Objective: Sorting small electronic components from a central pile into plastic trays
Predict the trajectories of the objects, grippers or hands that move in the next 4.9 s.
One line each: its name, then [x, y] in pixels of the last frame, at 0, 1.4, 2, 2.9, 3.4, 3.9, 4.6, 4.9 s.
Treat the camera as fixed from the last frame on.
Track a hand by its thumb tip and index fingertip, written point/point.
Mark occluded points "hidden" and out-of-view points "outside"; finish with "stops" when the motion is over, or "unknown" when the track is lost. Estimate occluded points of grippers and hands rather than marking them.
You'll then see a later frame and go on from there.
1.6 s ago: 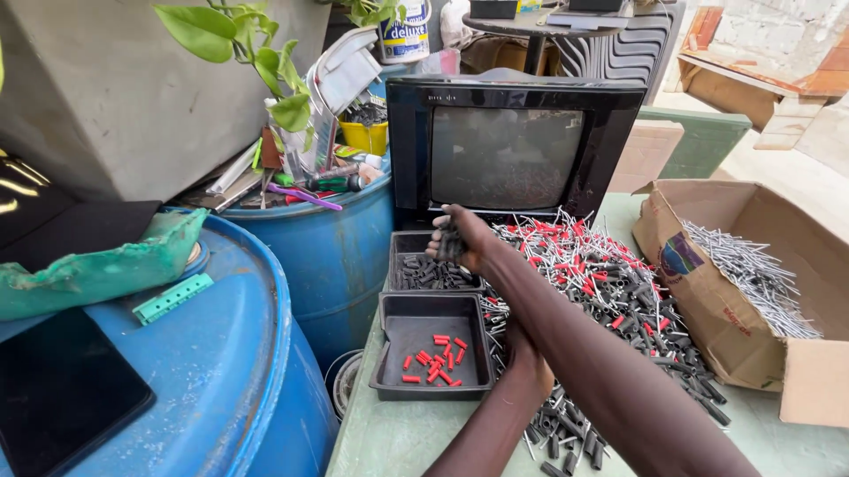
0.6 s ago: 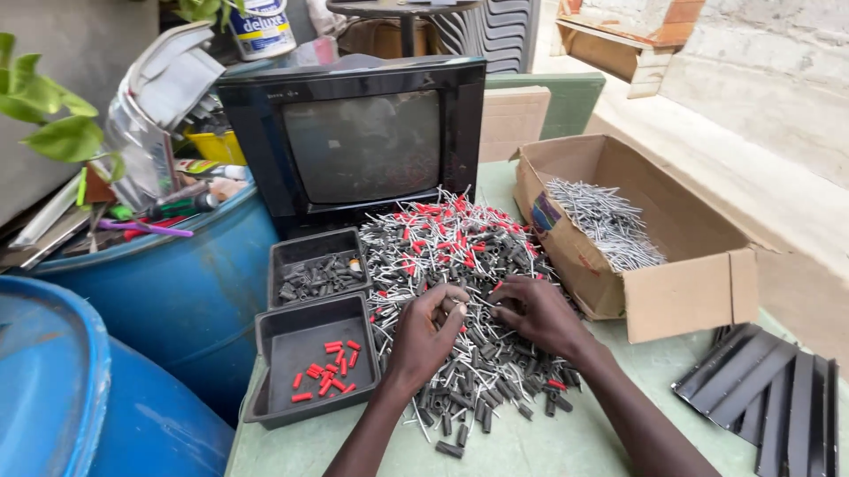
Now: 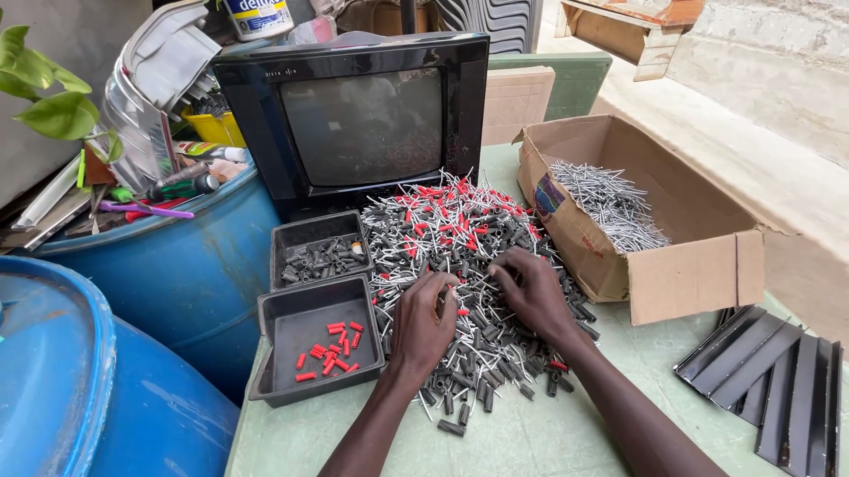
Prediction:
small red plastic cap: hidden hidden hidden hidden [462, 267] [460, 266] [472, 274] [477, 278]
few silver metal pins: hidden hidden hidden [468, 268] [467, 274] [466, 274] [482, 278] [490, 279]
left hand: [449, 294]/[460, 284] [463, 296]/[458, 276] [459, 279]/[459, 275] [466, 264]/[474, 256] [464, 265]/[473, 261] [454, 262]/[465, 261] [481, 278]/[489, 284] [487, 284]/[496, 288]
right hand: [492, 271]/[488, 275] [511, 252]/[504, 259] [525, 241]/[498, 250] [472, 282]/[469, 295] [471, 285]/[470, 303] [473, 288]/[471, 302] [495, 257]/[491, 269] [489, 266]/[489, 272]

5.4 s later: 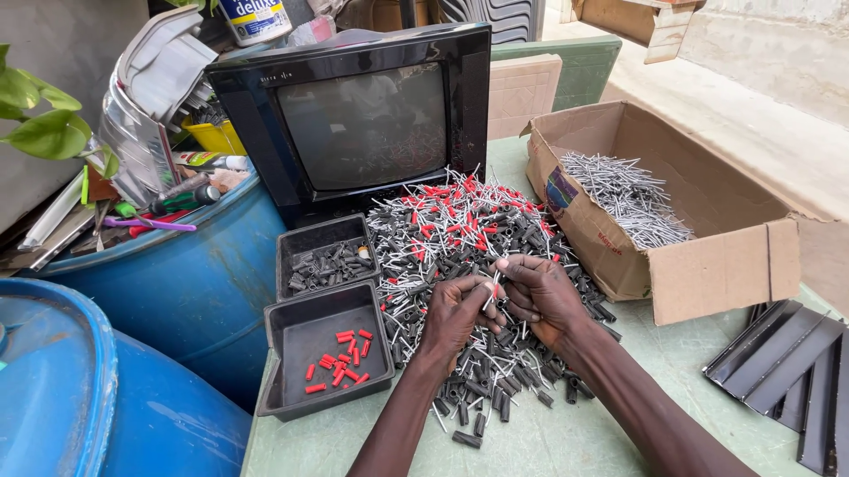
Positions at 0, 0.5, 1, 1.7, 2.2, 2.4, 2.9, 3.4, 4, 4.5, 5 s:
small red plastic cap: [492, 288] [489, 307] hidden hidden hidden hidden hidden hidden hidden hidden hidden
few silver metal pins: [492, 289] [523, 254] [529, 233] [527, 265] [527, 287] [522, 290] [498, 283] [545, 288] [532, 271] [526, 283] hidden
left hand: [494, 287]/[506, 294] [492, 302]/[505, 312] [499, 297]/[500, 306] [460, 274]/[463, 266] [518, 311]/[524, 318] [512, 314]/[518, 324] [498, 300]/[503, 311] [348, 312]/[361, 302] [391, 296]/[392, 290] [410, 290]/[407, 291] [448, 266]/[448, 271]
right hand: [495, 263]/[497, 271] [533, 231]/[525, 232] [538, 201]/[527, 209] [484, 233]/[456, 247] [522, 236]/[505, 228] [518, 252]/[501, 238] [498, 244]/[474, 274] [541, 230]/[551, 268] [523, 237]/[525, 266] [511, 245]/[512, 272] [488, 260]/[478, 281]

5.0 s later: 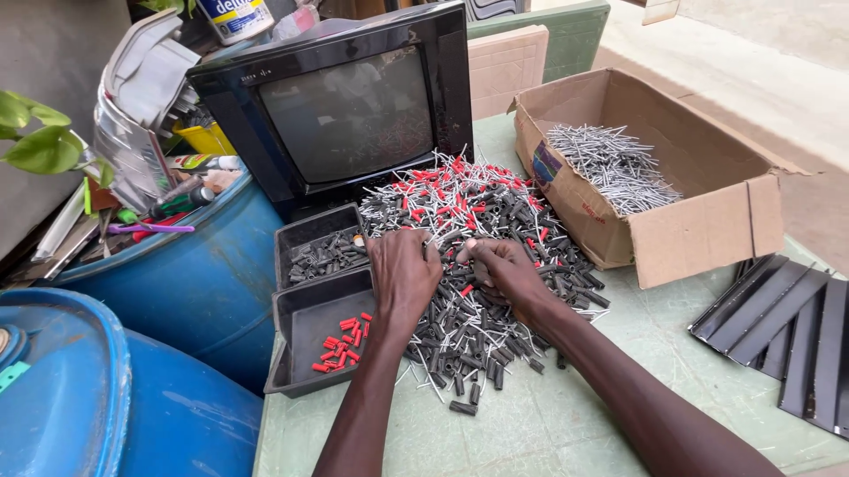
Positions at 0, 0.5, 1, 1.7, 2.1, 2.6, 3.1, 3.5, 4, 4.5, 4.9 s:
few silver metal pins: hidden hidden hidden hidden [519, 266] [534, 265] [531, 260] [495, 241] hidden hidden hidden
left hand: [431, 250]/[432, 254] [456, 260]/[467, 261] [473, 259]/[483, 272] [477, 272]/[478, 268] [427, 249]/[437, 249] [455, 284]/[447, 292] [448, 261]/[448, 265] [475, 262]/[477, 247] [478, 275]/[462, 286] [453, 265]/[451, 279] [452, 255]/[463, 274]
right hand: [469, 241]/[462, 262] [490, 226]/[496, 242] [458, 246]/[458, 274] [479, 247]/[470, 271] [510, 221]/[524, 250] [519, 219]/[541, 245] [515, 216]/[507, 232] [499, 211]/[494, 225] [634, 98]/[634, 118] [481, 232]/[492, 253] [479, 240]/[467, 254]

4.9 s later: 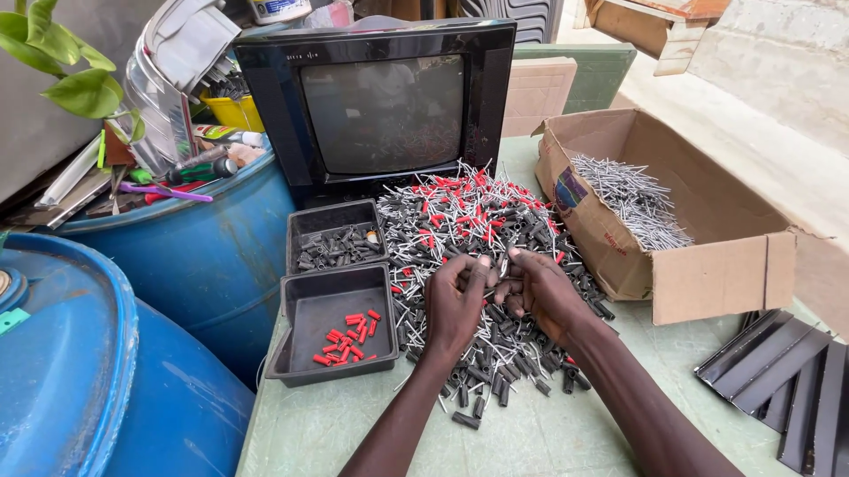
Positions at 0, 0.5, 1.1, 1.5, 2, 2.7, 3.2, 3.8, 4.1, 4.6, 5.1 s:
silver metal pins: hidden hidden [488, 270] [479, 277] [470, 269] [488, 282] [451, 273] [456, 286] [662, 134] hidden hidden
left hand: [486, 261]/[494, 281] [479, 262]/[482, 253] [496, 271]/[495, 261] [480, 253]/[475, 251] [460, 240]/[461, 247] [477, 250]/[472, 261] [411, 226]/[424, 233] [459, 241]/[468, 244] [438, 231]/[449, 233] [444, 238]/[449, 237] [453, 285]/[442, 285]
right hand: [509, 251]/[494, 263] [482, 268]/[466, 279] [503, 252]/[484, 271] [483, 264]/[477, 276] [475, 277]/[463, 270] [473, 273]/[466, 277] [462, 283]/[456, 305] [462, 287]/[455, 302] [667, 145]/[647, 163] [491, 250]/[491, 235] [522, 227]/[507, 216]

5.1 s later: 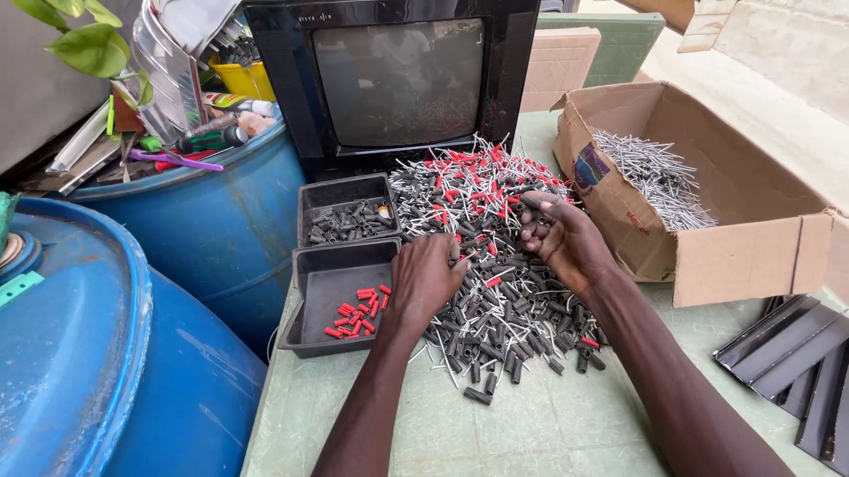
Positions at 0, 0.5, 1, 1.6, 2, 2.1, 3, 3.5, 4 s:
handful of black plastic caps: [535, 217] hidden hidden hidden [522, 254] [507, 261] [415, 205] hidden hidden
small bunch of black plastic caps: hidden hidden hidden hidden [460, 251] [449, 251] [355, 211] [344, 216] [334, 220]
left hand: [467, 266]/[456, 265] [445, 232]/[449, 236] [492, 270]/[491, 267] [495, 277]/[489, 276] [461, 233]/[469, 239] [446, 228]/[453, 234] [364, 204]/[355, 180] [322, 206]/[307, 189] [348, 213]/[334, 192]
right hand: [542, 207]/[525, 196] [514, 249]/[518, 252] [515, 276]/[522, 262] [521, 273]/[523, 263] [508, 221]/[503, 249] [495, 227]/[489, 257] [415, 161]/[394, 184] [347, 183]/[350, 182] [474, 167]/[462, 145]

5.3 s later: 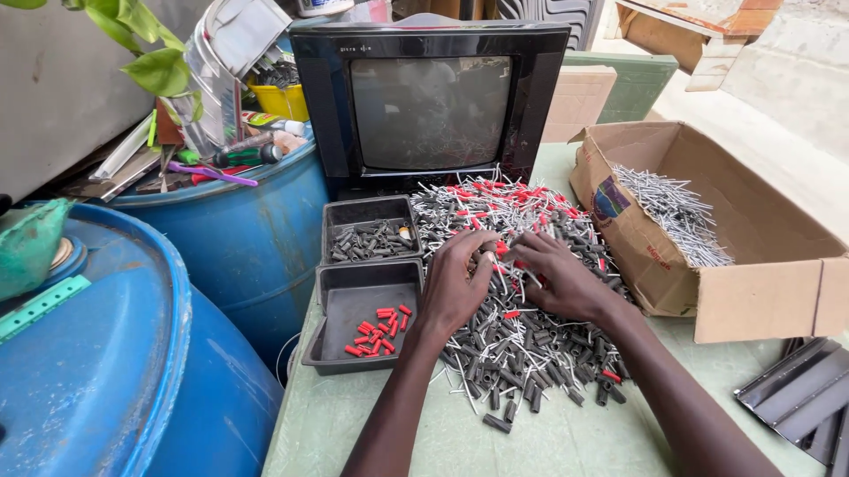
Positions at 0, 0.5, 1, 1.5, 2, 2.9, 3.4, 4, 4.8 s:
red-capped metal pins: hidden hidden hidden hidden [537, 277] [520, 270] [528, 273] [535, 266] [552, 281]
left hand: [487, 256]/[501, 236] [493, 288]/[502, 284] [504, 293]/[510, 293] [510, 279]/[520, 274] [540, 284]/[543, 287] [519, 262]/[520, 259] [531, 264]/[533, 263] [534, 269]/[541, 265] [553, 294]/[557, 294]
right hand: [529, 293]/[497, 253] [565, 292]/[534, 289] [534, 323]/[546, 330] [543, 310]/[547, 318] [533, 300]/[530, 318] [536, 278]/[526, 287] [534, 267]/[532, 289] [544, 266]/[541, 294] [548, 266]/[543, 270]

